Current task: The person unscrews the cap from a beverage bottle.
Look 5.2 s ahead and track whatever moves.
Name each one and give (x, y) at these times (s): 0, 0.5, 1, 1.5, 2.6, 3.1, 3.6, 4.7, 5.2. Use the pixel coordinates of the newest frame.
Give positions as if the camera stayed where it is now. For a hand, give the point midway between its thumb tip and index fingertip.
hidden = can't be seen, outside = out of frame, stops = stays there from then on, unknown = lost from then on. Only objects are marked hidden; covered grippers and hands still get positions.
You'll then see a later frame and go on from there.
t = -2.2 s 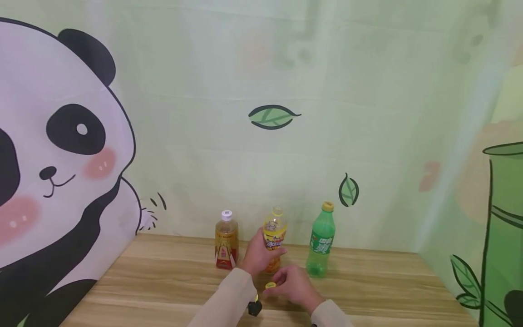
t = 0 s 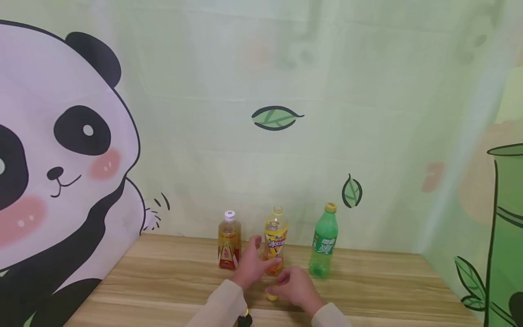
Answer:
green Sprite bottle: (324, 242) (324, 242) (324, 242) (324, 242) (325, 241) (324, 242) (326, 243) (297, 263) (289, 272)
orange-yellow bottle cap: (330, 207) (330, 207) (330, 207) (330, 207) (330, 207) (332, 207) (335, 208) (307, 221) (297, 228)
left hand: (266, 240) (263, 241) (267, 242) (296, 251) (316, 235) (320, 235) (323, 239) (301, 254) (294, 261)
right hand: (268, 278) (276, 266) (291, 255) (316, 238) (322, 196) (320, 199) (321, 202) (295, 216) (285, 222)

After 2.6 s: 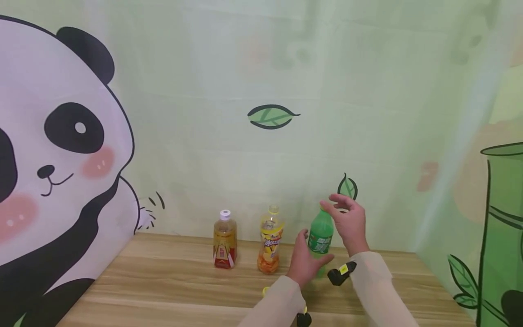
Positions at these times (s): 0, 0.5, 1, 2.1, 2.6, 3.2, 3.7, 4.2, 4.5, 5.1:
green Sprite bottle: (320, 240) (320, 241) (321, 242) (293, 262) (284, 271) (279, 275) stops
orange-yellow bottle cap: (327, 205) (328, 206) (330, 207) (302, 220) (292, 228) (286, 230) stops
left hand: (312, 234) (315, 234) (318, 238) (297, 253) (289, 261) (285, 266) stops
right hand: (318, 195) (316, 198) (317, 201) (291, 215) (281, 221) (274, 225) stops

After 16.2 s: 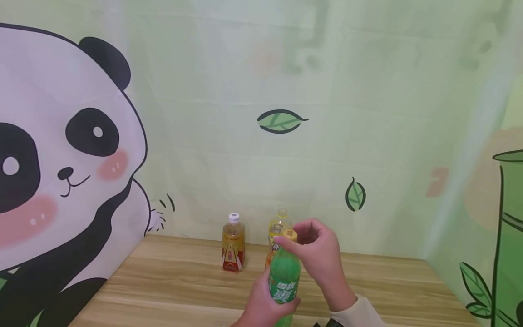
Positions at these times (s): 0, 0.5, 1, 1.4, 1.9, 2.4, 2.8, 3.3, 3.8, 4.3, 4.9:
orange-yellow bottle cap: (289, 234) (290, 235) (293, 235) (295, 235) (296, 235) (296, 235) (297, 237) stops
left hand: (290, 273) (293, 273) (293, 275) (295, 277) (295, 275) (296, 276) (297, 279) stops
right hand: (279, 229) (279, 229) (282, 228) (282, 227) (284, 230) (284, 230) (287, 231) stops

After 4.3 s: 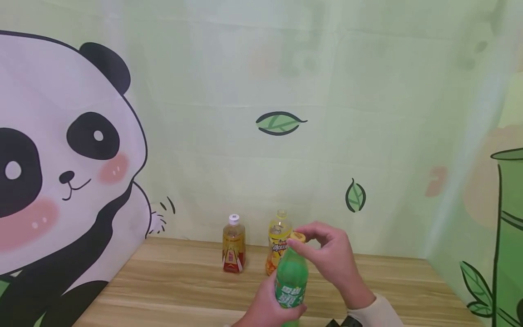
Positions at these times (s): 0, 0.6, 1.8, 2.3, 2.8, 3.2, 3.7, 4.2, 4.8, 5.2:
green Sprite bottle: (291, 282) (293, 282) (301, 268) (306, 251) (315, 245) (318, 245) stops
orange-yellow bottle cap: (297, 237) (301, 237) (325, 247) (331, 264) (322, 287) (321, 292) (317, 298) (321, 303) stops
left hand: (297, 280) (299, 280) (306, 259) (310, 244) (316, 243) (318, 241) (317, 238) (318, 238) (317, 242) (314, 250)
right hand: (287, 231) (290, 230) (314, 239) (319, 256) (312, 278) (311, 282) (307, 289) (310, 295) stops

